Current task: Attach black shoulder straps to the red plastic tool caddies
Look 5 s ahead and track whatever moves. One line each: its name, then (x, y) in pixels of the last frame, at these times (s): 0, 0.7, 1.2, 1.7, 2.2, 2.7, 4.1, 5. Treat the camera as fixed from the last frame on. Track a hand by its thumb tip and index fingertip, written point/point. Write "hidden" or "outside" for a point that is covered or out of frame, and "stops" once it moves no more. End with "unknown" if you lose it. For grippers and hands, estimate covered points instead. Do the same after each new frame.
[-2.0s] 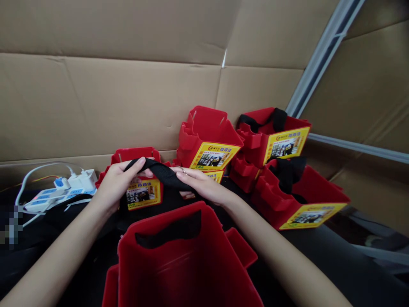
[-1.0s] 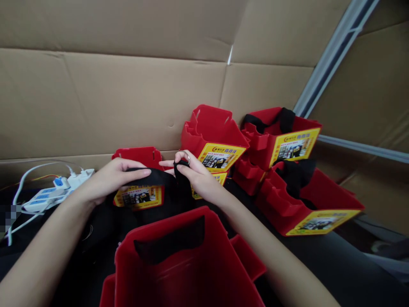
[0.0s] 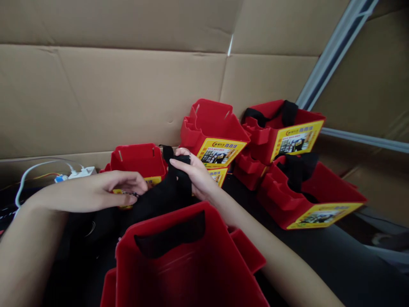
black shoulder strap with metal rings: (165, 189) (158, 168) (169, 169) (166, 169) (164, 176) (163, 171) (164, 175) (165, 179)
left hand: (139, 194)/(150, 182) (161, 157)/(155, 171) (174, 170)/(176, 179) (170, 165)/(170, 174) (164, 159)/(174, 159) (168, 165)/(167, 151) (167, 171)/(160, 165) (168, 173)/(169, 171)
right hand: (170, 160)/(178, 155) (176, 154)/(177, 161) (176, 155)/(164, 156) (176, 153)/(159, 151) (165, 168)/(169, 156) (168, 168)/(169, 155) (169, 166)/(166, 156) (170, 176)/(169, 164)

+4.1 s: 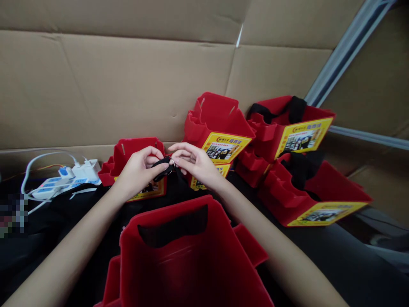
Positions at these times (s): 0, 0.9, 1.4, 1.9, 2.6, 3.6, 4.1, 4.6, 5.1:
black shoulder strap with metal rings: (167, 169) (168, 173) (171, 162) (180, 134) (178, 126) (192, 161) (173, 167) (172, 175) (176, 175)
left hand: (170, 164)/(163, 159) (171, 167)/(172, 165) (164, 156)/(165, 154) (148, 146)/(143, 149) (171, 160)/(168, 157) (169, 173)/(166, 174) (167, 169)/(168, 165) (171, 173)/(173, 169) (178, 170)/(171, 165)
right hand: (172, 159)/(170, 150) (173, 169)/(172, 158) (179, 155)/(181, 146) (245, 116)/(251, 107) (230, 107)/(209, 116) (237, 114)/(231, 86) (179, 159)/(179, 161) (175, 173)/(182, 174) (177, 167)/(179, 175)

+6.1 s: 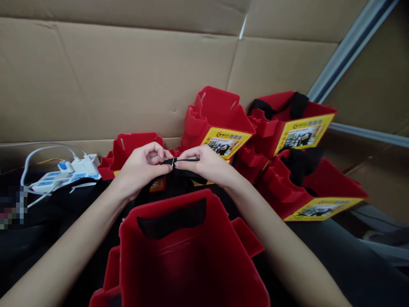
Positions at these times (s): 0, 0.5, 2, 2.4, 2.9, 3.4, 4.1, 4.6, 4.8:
left hand: (172, 167)/(161, 157) (170, 165)/(150, 156) (146, 150)/(145, 142) (173, 164)/(167, 166) (169, 160)/(157, 167) (161, 165)/(151, 170) (169, 173)/(159, 170) (171, 175)/(167, 173) (171, 172)/(169, 172)
right hand: (173, 164)/(175, 169) (176, 158)/(173, 160) (185, 158)/(182, 160) (179, 179)/(170, 156) (180, 169)/(175, 151) (181, 169)/(175, 157) (176, 179)/(166, 163) (172, 184)/(174, 169) (174, 175)/(174, 167)

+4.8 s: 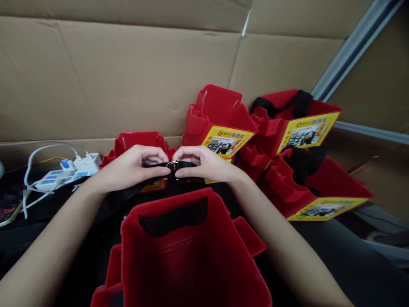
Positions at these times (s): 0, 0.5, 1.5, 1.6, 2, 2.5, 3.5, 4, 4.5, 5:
red plastic tool caddy: (187, 259) (187, 259) (187, 259) (187, 259) (187, 259) (187, 259) (187, 259) (187, 262) (187, 264) (178, 246)
black shoulder strap with metal rings: (173, 170) (172, 166) (169, 165) (169, 160) (167, 161) (176, 167) (171, 208) (181, 209) (174, 231) (172, 216)
left hand: (172, 171)/(170, 170) (175, 169)/(169, 165) (174, 171)/(171, 170) (174, 166)/(170, 165) (175, 161)/(158, 159) (180, 176)/(184, 167) (182, 172)/(202, 169) unknown
right hand: (176, 174)/(176, 165) (174, 173)/(178, 163) (173, 164)/(169, 156) (173, 161)/(173, 147) (177, 147)/(178, 151) (179, 142)/(182, 144) (201, 238)/(189, 256) (197, 210)/(172, 175) (183, 199)/(164, 194) (185, 179)/(173, 184)

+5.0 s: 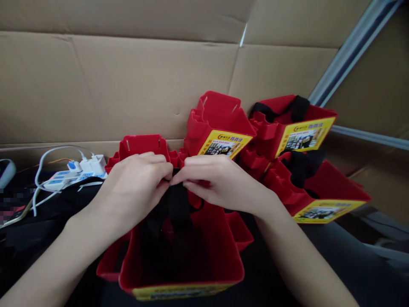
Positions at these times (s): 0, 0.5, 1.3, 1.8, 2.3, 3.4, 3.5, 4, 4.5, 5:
red plastic tool caddy: (179, 243) (176, 246) (172, 231) (176, 221) (175, 214) (175, 201) (177, 201) (200, 207) (388, 153) (360, 154)
black shoulder strap with metal rings: (174, 213) (170, 216) (347, 128) stops
left hand: (167, 175)/(165, 183) (169, 199)/(167, 211) (156, 270)/(174, 241) (160, 254)/(181, 234) (129, 233)/(137, 207) (145, 248)/(149, 229) (144, 248)/(150, 227) (141, 248)/(151, 224) stops
right hand: (185, 179)/(174, 184) (184, 218)/(179, 213) (195, 281)/(183, 254) (198, 257)/(198, 247) (205, 230)/(203, 209) (206, 219)/(202, 204) (205, 220)/(199, 202) (233, 228)/(235, 218) outside outside

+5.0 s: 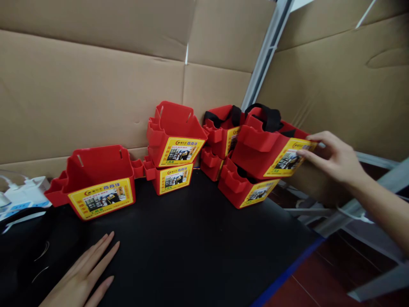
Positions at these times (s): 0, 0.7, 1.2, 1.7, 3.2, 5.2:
red plastic tool caddy: (272, 147) (254, 156) stops
red plastic tool caddy: (176, 135) (176, 135) (176, 135) (176, 135) (176, 135) (133, 219)
left hand: (108, 278)/(118, 243) (109, 280)/(118, 243) (123, 260)/(134, 230) (121, 261)/(133, 231) (122, 263)/(133, 232) (32, 219)/(46, 209)
right hand: (296, 149)/(303, 142) (277, 172)/(276, 158) (150, 240)/(141, 222) (153, 238)/(140, 226) (168, 181)/(169, 161) (177, 204)/(172, 188)

